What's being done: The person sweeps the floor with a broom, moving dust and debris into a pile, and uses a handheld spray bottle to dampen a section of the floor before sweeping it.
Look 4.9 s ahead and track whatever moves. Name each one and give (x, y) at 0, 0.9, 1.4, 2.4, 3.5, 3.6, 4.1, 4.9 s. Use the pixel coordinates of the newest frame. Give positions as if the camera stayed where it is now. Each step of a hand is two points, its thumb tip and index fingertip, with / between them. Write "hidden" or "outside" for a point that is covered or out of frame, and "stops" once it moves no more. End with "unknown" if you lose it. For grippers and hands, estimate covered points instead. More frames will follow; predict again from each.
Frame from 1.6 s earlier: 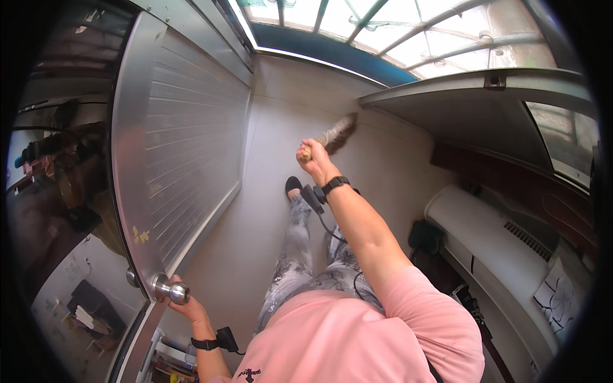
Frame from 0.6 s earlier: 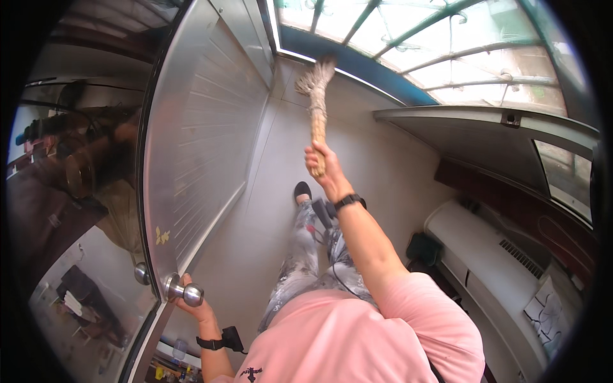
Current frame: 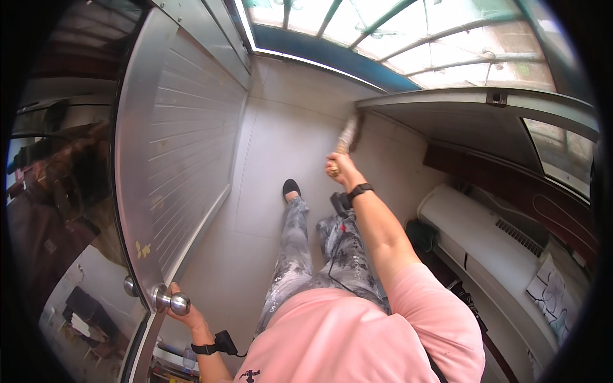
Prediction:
straw broom: (346, 140) (293, 104) (287, 104) (289, 102) (275, 100) (278, 92) (258, 163) (317, 102)
silver metal door with glass pane and round knob: (136, 158) (139, 166) (142, 161) (150, 152) (152, 179) (152, 181) (156, 186) (148, 167)
left hand: (171, 285)/(180, 296) (174, 293)/(181, 300) (176, 292)/(181, 299) (180, 286)/(175, 289) (179, 285)/(174, 287) (179, 285)/(174, 286) (182, 275)/(171, 274) (173, 272)/(158, 279)
right hand: (328, 156)/(335, 153) (297, 158)/(303, 131) (293, 152)/(299, 126) (285, 140)/(291, 116) (287, 118)/(289, 107) (287, 109)/(289, 102) (302, 180)/(298, 177) (338, 97)/(338, 97)

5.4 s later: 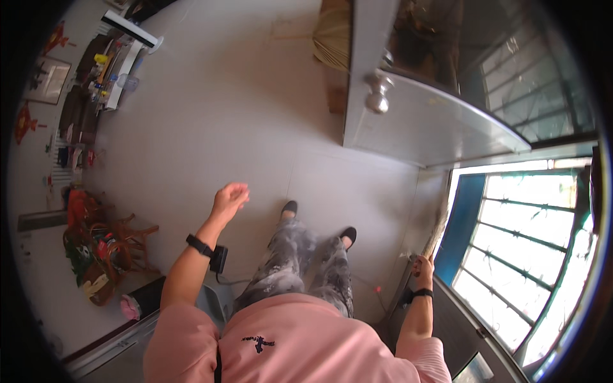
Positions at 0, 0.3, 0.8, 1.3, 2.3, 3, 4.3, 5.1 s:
straw broom: (436, 237) (422, 221) (265, 148) (183, 130) (187, 100) (220, 92) (182, 56) (217, 67)
left hand: (247, 191)/(247, 187) (201, 220)/(201, 217) (174, 209)/(177, 208) (155, 175)/(159, 175) (131, 151)/(134, 151) (135, 110)/(137, 111) (129, 89)/(131, 89) (150, 55)/(153, 56)
right hand: (423, 252)/(423, 254) (418, 251)/(419, 253) (282, 185)/(279, 187) (196, 144)/(196, 135) (182, 125)/(189, 116) (210, 115)/(217, 108) (185, 64)/(186, 62) (192, 84)/(202, 84)

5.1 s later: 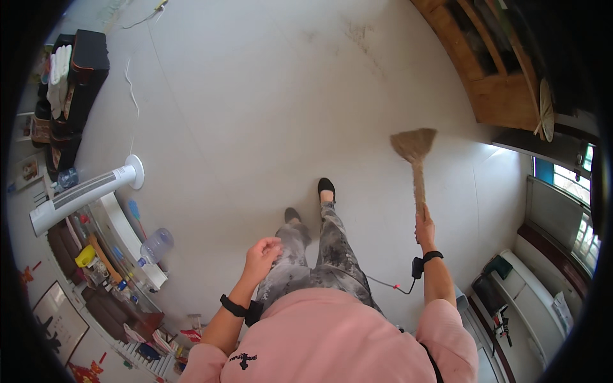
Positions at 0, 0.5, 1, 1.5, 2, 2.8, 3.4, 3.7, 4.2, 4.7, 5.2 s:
straw broom: (418, 170) (250, 112) (228, 80) (325, 85) (156, 92) (286, 62) (279, 26) (360, 87) (396, 82) (353, 22) (430, 89)
left hand: (276, 246)/(277, 240) (238, 191)/(241, 186) (180, 174)/(168, 183) (171, 144)/(158, 153) (141, 134)/(133, 144) (133, 112)/(122, 119) (175, 75)/(162, 76) (210, 57)/(193, 56) (253, 29)/(236, 24) (272, 6)/outside outside
right hand: (418, 216)/(423, 205) (290, 149)/(282, 135) (260, 100)/(253, 91) (332, 135)/(342, 120) (176, 103)/(173, 98) (298, 95)/(300, 81) (290, 54)/(293, 47) (369, 133)/(372, 121) (385, 128)/(394, 117) (360, 53)/(359, 46) (421, 119)/(430, 116)

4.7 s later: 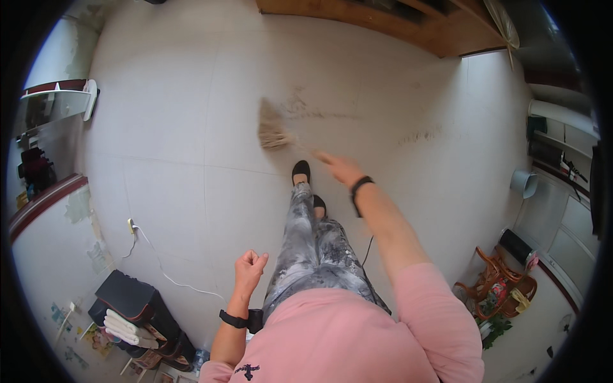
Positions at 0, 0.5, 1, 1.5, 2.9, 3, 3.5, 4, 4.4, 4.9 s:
straw broom: (292, 141) (400, 126) (274, 98) (431, 106) (316, 29) (340, 29) (458, 88) (410, 63) (476, 96) (442, 96)
left hand: (265, 254)/(255, 266) (256, 230)/(244, 242) (259, 232)/(249, 245) (289, 212)/(279, 226) (316, 185)/(309, 198) (313, 186)/(306, 199) (334, 161)/(324, 171) (358, 128)/(352, 132) (409, 111)/(406, 114) (417, 107)/(411, 108)
right hand: (331, 167)/(321, 157) (419, 173)/(421, 158) (311, 118)/(303, 110) (446, 142)/(447, 127) (346, 49)/(340, 43) (372, 54)/(365, 50) (456, 109)/(458, 107) (430, 94)/(425, 84) (477, 123)/(478, 120) (456, 132)/(453, 122)

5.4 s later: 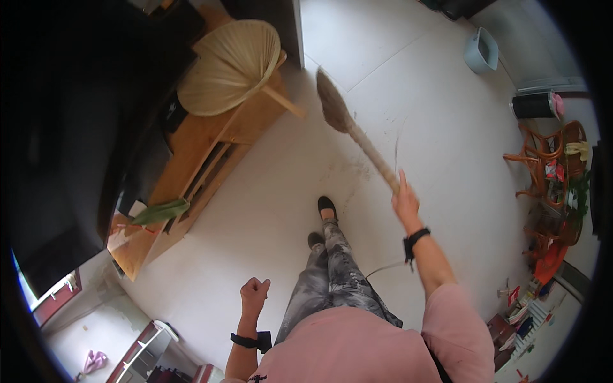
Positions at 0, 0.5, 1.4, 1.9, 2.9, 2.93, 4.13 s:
straw broom: (356, 132) (376, 237) (353, 192) (365, 110) (404, 241) (403, 249) (459, 147)
left hand: (267, 281)/(261, 292) (263, 229)/(247, 236) (242, 204)/(227, 205) (236, 195)/(219, 196) (301, 191)/(286, 190) (305, 191)/(291, 190) (388, 141)/(379, 137)
right hand: (394, 195)/(402, 171) (361, 260)/(365, 257) (326, 204)/(330, 204) (357, 138)/(354, 138) (384, 243)/(386, 245) (386, 247)/(387, 249) (443, 144)/(443, 146)

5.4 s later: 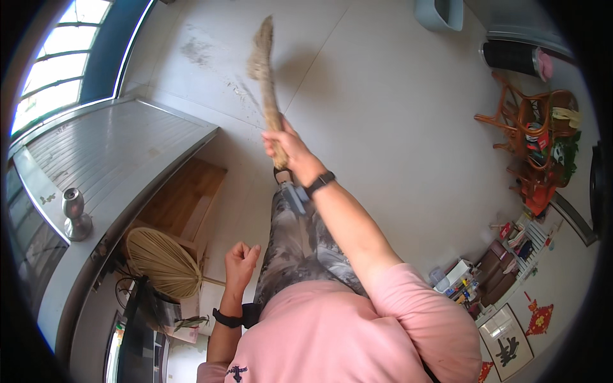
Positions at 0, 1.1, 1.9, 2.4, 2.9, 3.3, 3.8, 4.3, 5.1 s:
straw broom: (267, 88) (364, 68) (394, 14) outside outside outside outside (132, 5) (208, 39)
left hand: (258, 246)/(247, 259) (315, 187)/(301, 203) (279, 129)/(265, 146) (220, 66)/(206, 83) (238, 30)/(230, 39) outside outside (270, 40)/(275, 52) (261, 58)/(273, 71)
right hand: (267, 135)/(272, 115) (330, 84)/(336, 83) (393, 14)/(396, 20) outside outside outside outside (135, 11)/(139, 9) outside

